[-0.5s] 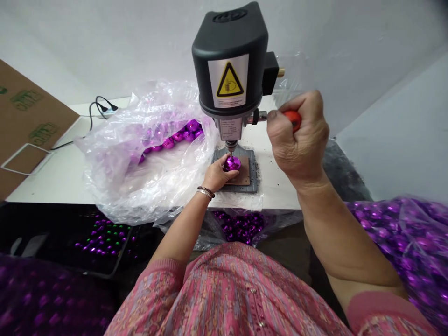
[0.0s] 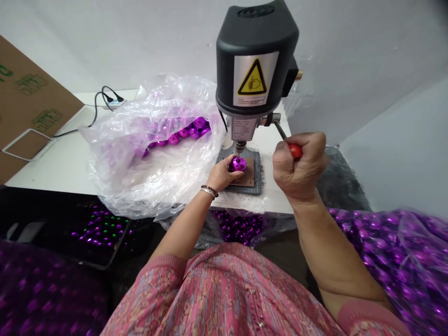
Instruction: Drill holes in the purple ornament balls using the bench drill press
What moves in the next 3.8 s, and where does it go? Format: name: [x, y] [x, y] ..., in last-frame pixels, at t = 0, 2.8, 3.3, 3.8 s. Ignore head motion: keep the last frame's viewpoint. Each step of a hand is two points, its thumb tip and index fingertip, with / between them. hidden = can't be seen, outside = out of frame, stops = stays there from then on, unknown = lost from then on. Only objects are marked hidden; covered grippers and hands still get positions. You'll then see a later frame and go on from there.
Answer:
drill press lever with red knob: [295, 151] [316, 123] stops
clear plastic bag of purple balls: [155, 147] [168, 133] [162, 143] [152, 140]
left hand: [242, 173]/[237, 155] [98, 53]/[78, 44] [144, 172]/[143, 171] [157, 172]/[154, 156]
right hand: [281, 146]/[283, 144] [289, 120]/[295, 124] [290, 121]/[302, 127] [291, 117]/[299, 123]

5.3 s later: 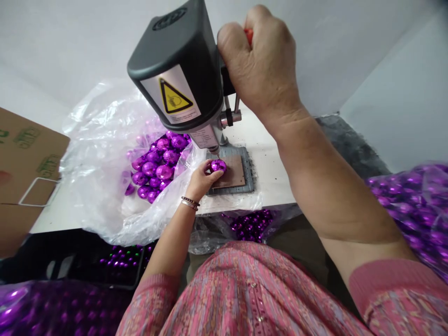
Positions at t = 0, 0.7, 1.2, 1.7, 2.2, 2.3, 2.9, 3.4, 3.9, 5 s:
drill press lever with red knob: [248, 37] [253, 37] [257, 124] [254, 150] [254, 156] [254, 156] [256, 126] [258, 127] [257, 112] [253, 49]
purple ornament ball: [218, 167] [223, 167] [225, 167] [225, 166] [225, 166] [225, 166] [223, 174] hidden hidden hidden
purple ornament ball: hidden hidden hidden hidden hidden hidden hidden hidden [166, 176] [223, 167]
left hand: [222, 171]/[218, 162] [228, 175]/[221, 158] [230, 175]/[221, 157] [229, 174]/[221, 157] [229, 175]/[223, 159] [230, 175]/[224, 159] [226, 184]/[222, 165] [157, 169]/[156, 163] [169, 174]/[168, 163] [230, 175]/[222, 156]
right hand: [233, 18]/[248, 44] [228, 23]/[247, 46] [234, 119]/[250, 119] [242, 146]/[239, 141] [243, 151]/[241, 145] [244, 152]/[241, 146] [233, 119]/[243, 124] [235, 125]/[244, 125] [234, 110]/[244, 114] [226, 39]/[250, 57]

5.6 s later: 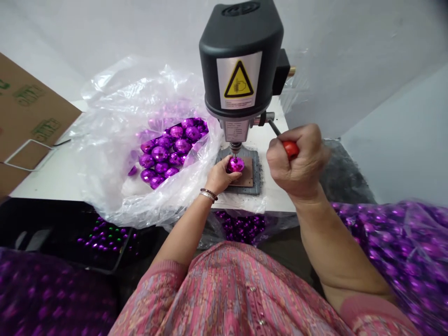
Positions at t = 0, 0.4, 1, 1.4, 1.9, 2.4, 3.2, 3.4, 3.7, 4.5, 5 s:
drill press lever with red knob: [290, 149] [285, 157] [302, 127] [304, 124] [303, 124] [318, 67] [318, 45] [319, 45] [318, 47] [292, 148] [286, 158]
purple ornament ball: [236, 165] [236, 165] [233, 170] [238, 227] hidden hidden hidden hidden hidden hidden hidden
purple ornament ball: hidden hidden [176, 149] [176, 149] [181, 143] [226, 168] [232, 164] [232, 164] stops
left hand: [240, 174]/[233, 155] [239, 174]/[234, 156] [238, 178]/[235, 162] [203, 172]/[210, 159] [188, 146]/[178, 133] [230, 174]/[225, 162] [234, 168]/[229, 158] [234, 168]/[230, 158] [238, 172]/[236, 158] stops
right hand: [274, 143]/[277, 142] [274, 150]/[274, 148] [282, 121]/[285, 128] [281, 118]/[287, 123] [280, 117]/[287, 123] [291, 65]/[307, 77] [302, 33]/[316, 53] [301, 33]/[316, 53] [297, 35]/[312, 55] [276, 141]/[279, 141] [273, 150]/[275, 149]

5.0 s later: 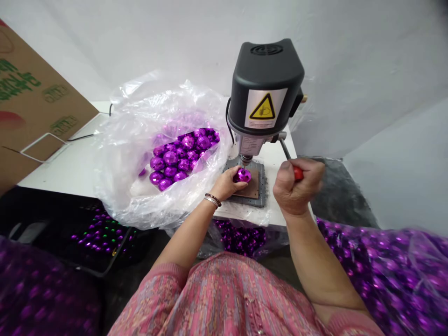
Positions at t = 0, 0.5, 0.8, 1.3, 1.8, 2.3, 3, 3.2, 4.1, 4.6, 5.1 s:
drill press lever with red knob: [298, 174] [327, 120] [327, 119] [326, 123] [325, 123] [333, 89] [333, 91] [331, 100] [330, 102] [330, 104] [305, 162]
purple ornament ball: [243, 175] [241, 178] [241, 225] hidden hidden hidden hidden hidden hidden hidden hidden
purple ornament ball: hidden hidden hidden hidden [220, 174] [241, 173] [248, 175] [247, 175] [246, 173] [251, 177] [246, 176]
left hand: [245, 184]/[242, 166] [245, 186]/[241, 171] [235, 230]/[248, 206] [177, 153]/[174, 154] [213, 167]/[216, 158] [240, 172]/[238, 165] [247, 182]/[244, 169] [247, 181]/[244, 169] [242, 177]/[238, 168] [249, 182]/[245, 177] [248, 183]/[244, 177]
right hand: [285, 165]/[287, 165] [305, 111]/[307, 123] [301, 109]/[305, 117] [299, 112]/[306, 120] [300, 111]/[310, 120] [307, 82]/[324, 98] [309, 80]/[327, 98] [305, 87]/[323, 103] [305, 89]/[327, 106] [304, 91]/[324, 105] [290, 153]/[295, 156]

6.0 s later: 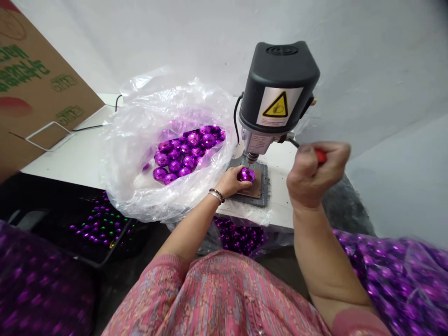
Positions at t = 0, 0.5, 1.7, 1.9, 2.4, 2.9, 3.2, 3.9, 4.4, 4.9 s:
drill press lever with red knob: [319, 156] [332, 134] [330, 134] [329, 134] [323, 146] [308, 168] [305, 172] [334, 132] [333, 133] [331, 135]
purple ornament ball: [246, 175] [233, 238] hidden hidden hidden hidden hidden hidden hidden hidden
purple ornament ball: hidden hidden [241, 172] [242, 172] [246, 173] [246, 174] [247, 174] [247, 190] hidden hidden
left hand: [249, 184]/[248, 171] [203, 157]/[205, 149] [246, 174]/[242, 164] [247, 177]/[243, 165] [248, 182]/[245, 165] [249, 183]/[246, 166] [249, 183]/[247, 167] [238, 195]/[249, 178] [190, 156]/[190, 152] [208, 158]/[201, 144]
right hand: [304, 146]/[305, 150] [311, 126]/[316, 135] [310, 118]/[313, 129] [309, 118]/[314, 130] [306, 135]/[307, 142] [292, 157]/[296, 159] [293, 163]/[295, 162] [314, 120]/[319, 130] stops

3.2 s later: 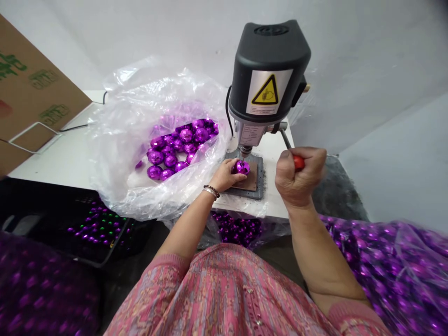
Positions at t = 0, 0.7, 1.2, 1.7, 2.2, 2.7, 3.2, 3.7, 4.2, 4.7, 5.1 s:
drill press lever with red knob: [298, 162] [327, 119] [325, 119] [324, 122] [324, 121] [335, 64] [334, 61] [332, 98] [298, 158] [296, 163] [321, 127]
purple ornament ball: [242, 168] [242, 183] hidden hidden hidden hidden hidden hidden hidden hidden hidden
purple ornament ball: hidden hidden hidden [194, 144] [232, 168] [234, 166] [238, 167] [241, 168] stops
left hand: [245, 177]/[242, 161] [234, 189]/[244, 172] [183, 152]/[184, 148] [201, 153]/[193, 139] [237, 171]/[224, 165] [241, 169]/[236, 164] [243, 173]/[238, 162] [245, 177]/[239, 159] [246, 177]/[239, 160] [245, 176]/[239, 161] [244, 179]/[242, 165]
right hand: [286, 153]/[288, 153] [306, 107]/[312, 118] [305, 111]/[310, 120] [305, 110]/[309, 119] [307, 106]/[307, 120] [319, 55]/[332, 70] [318, 47]/[329, 67] [306, 84]/[325, 99] [287, 150]/[288, 151] [284, 156]/[286, 156] [303, 120]/[305, 130]

